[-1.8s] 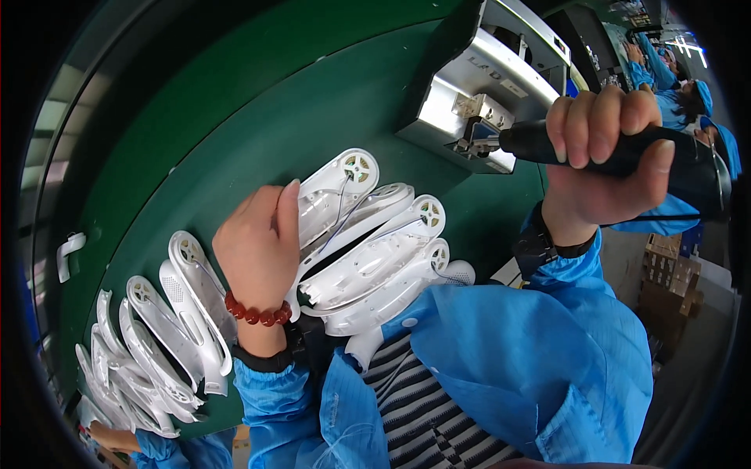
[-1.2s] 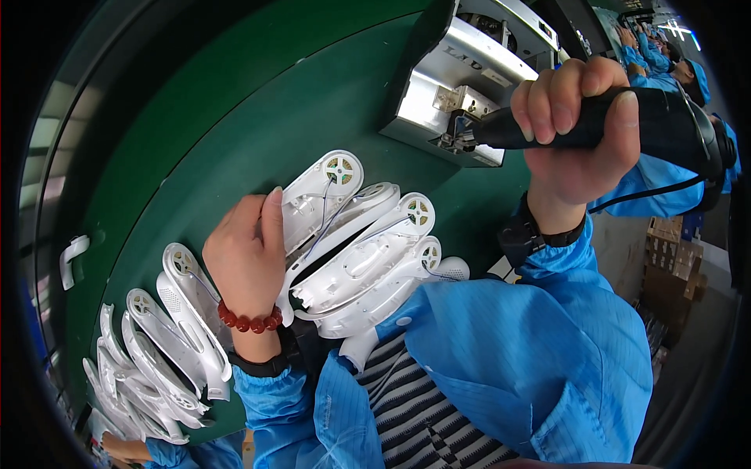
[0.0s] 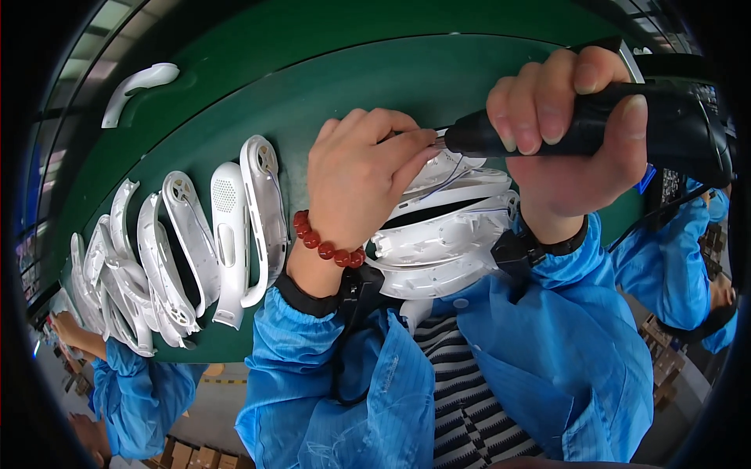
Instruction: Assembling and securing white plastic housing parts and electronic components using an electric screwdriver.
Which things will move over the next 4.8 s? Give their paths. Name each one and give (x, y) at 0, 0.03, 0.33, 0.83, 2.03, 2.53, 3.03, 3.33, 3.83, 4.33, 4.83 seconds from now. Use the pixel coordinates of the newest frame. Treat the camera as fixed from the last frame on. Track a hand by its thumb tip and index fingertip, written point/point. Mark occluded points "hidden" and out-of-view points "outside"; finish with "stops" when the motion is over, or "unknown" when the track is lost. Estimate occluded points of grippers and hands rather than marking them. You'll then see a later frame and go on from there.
black electric screwdriver: (598, 127) (600, 128) (606, 144) (612, 145) (607, 121) (614, 127) (716, 256) (656, 228) (636, 219) (626, 244) (694, 205)
white curved plastic housing with wires: (428, 168) (429, 168) (432, 169) (431, 166) (432, 159) (431, 162) (447, 12) outside (639, 65) stops
white curved plastic housing with wires: (133, 83) (133, 83) (133, 83) (133, 83) (133, 83) (133, 83) (133, 83) (133, 83) (356, 4) (372, 127) (409, 139)
left hand: (419, 154)/(423, 140) (419, 153)/(422, 141) (423, 152)/(420, 146) (414, 150)/(416, 139) (429, 166)/(422, 133) (431, 163)/(422, 136) (375, 16)/(354, 4) (225, 30)/(221, 31) (264, 70)/(311, 8) (329, 142)/(306, 120) (361, 136)/(351, 131)
right hand: (653, 120)/(586, 83) (652, 122)/(585, 83) (669, 156)/(603, 102) (673, 158)/(604, 96) (624, 112)/(569, 87) (551, 117)/(524, 86) (713, 264)/(699, 206) (642, 214)/(638, 211) (617, 235)/(608, 229) (600, 260)/(606, 247) (706, 213)/(687, 173)

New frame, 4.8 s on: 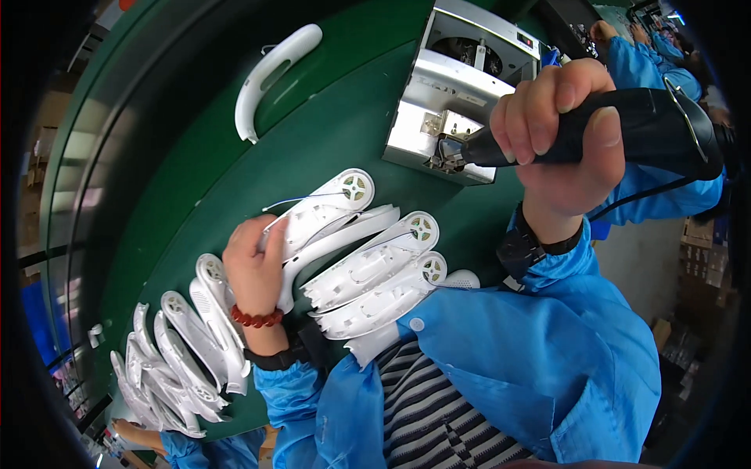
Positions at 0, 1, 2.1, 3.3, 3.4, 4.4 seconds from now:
black electric screwdriver: (598, 129) (572, 119) (595, 129) (395, 94) (398, 93) (389, 99)
right hand: (624, 126)/(565, 96) (559, 98)/(514, 91) (615, 111)/(560, 96) (342, 89)/(350, 94) (341, 91)/(349, 95) (361, 92)/(330, 106)

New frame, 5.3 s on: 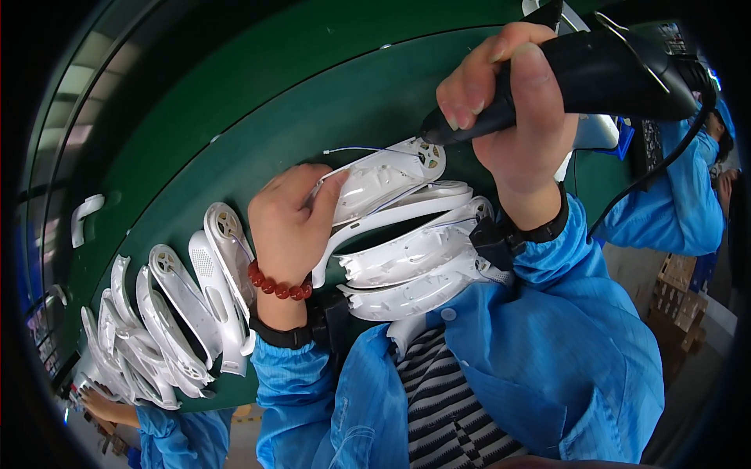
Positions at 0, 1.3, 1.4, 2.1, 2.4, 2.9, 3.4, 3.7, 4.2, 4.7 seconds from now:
black electric screwdriver: (563, 80) (668, 164) (668, 163) (634, 200) (605, 176) (582, 195) (543, 221) (550, 285) (559, 271) (533, 289)
white curved plastic housing with wires: (375, 179) (372, 177) (372, 177) (376, 176) (376, 177) (381, 177) (368, 182) (329, 188) (321, 188) (326, 199)
left hand: (336, 179)/(329, 178) (331, 174)/(319, 174) (331, 175)/(320, 174) (335, 175)/(325, 175) (334, 175)/(322, 171) (337, 176)/(334, 170) (329, 186)/(333, 179) (293, 193)/(288, 192) (280, 195)/(276, 194) (284, 209)/(281, 204)
right hand: (539, 62)/(498, 49) (678, 152)/(655, 126) (677, 149)/(654, 128) (641, 199)/(584, 139) (581, 167)/(526, 126) (555, 182)/(524, 151) (474, 230)/(443, 203) (467, 275)/(474, 266) (487, 254)/(512, 241) (453, 287)/(475, 261)

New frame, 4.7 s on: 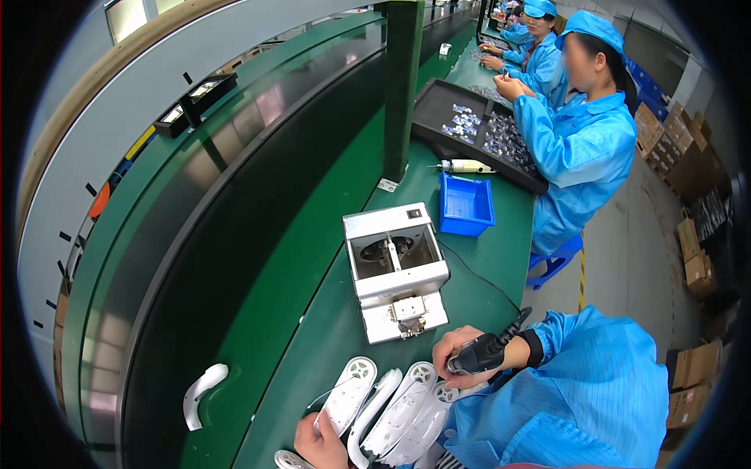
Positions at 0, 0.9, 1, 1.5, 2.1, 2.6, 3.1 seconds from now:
black electric screwdriver: (476, 356) (490, 323) (494, 319) (490, 311) (471, 308) stops
white curved plastic housing with wires: (345, 396) (334, 389) (332, 389) (338, 411) stops
white curved plastic housing shell: (197, 390) (197, 390) (197, 390) (197, 390) (230, 312) (313, 361) (303, 348)
left hand: (323, 416)/(320, 415) (312, 406)/(310, 407) (310, 405)/(307, 405) (295, 455)/(278, 448) (220, 345)/(212, 338) (311, 412)/(290, 399) outside
right hand: (446, 391)/(442, 368) (453, 347)/(452, 338) (459, 341)/(458, 336) (480, 315)/(475, 328) (480, 318)/(483, 318) (475, 332)/(476, 335) (495, 325)/(491, 331)

